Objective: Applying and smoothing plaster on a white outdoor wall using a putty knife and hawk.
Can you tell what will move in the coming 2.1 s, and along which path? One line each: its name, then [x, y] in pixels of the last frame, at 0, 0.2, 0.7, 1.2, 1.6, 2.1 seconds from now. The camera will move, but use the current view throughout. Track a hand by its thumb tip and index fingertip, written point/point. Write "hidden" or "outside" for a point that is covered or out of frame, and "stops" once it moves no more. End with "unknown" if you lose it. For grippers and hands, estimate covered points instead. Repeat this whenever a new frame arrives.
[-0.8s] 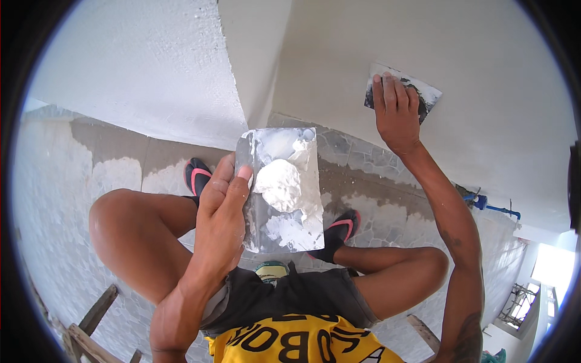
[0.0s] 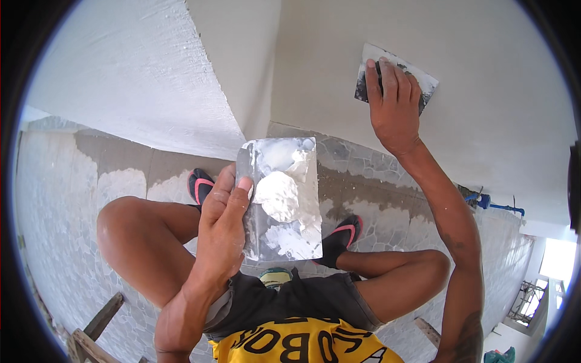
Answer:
metal hawk plate with white plaster: [281, 200] [281, 199] [281, 195] [278, 184] [278, 176] [273, 178]
wide putty knife with black grip: [397, 78] [382, 99] [351, 148] [385, 166] [380, 192] [383, 169]
left hand: [249, 181]/[253, 162] [247, 182]/[250, 163] [247, 177]/[259, 160] [245, 171]/[261, 151] [238, 170]/[247, 143] [233, 172]/[248, 146]
right hand: [382, 89]/[376, 65] [365, 109]/[359, 91] [358, 161]/[349, 140] [396, 177]/[389, 156] [390, 205]/[384, 182] [389, 183]/[384, 162]

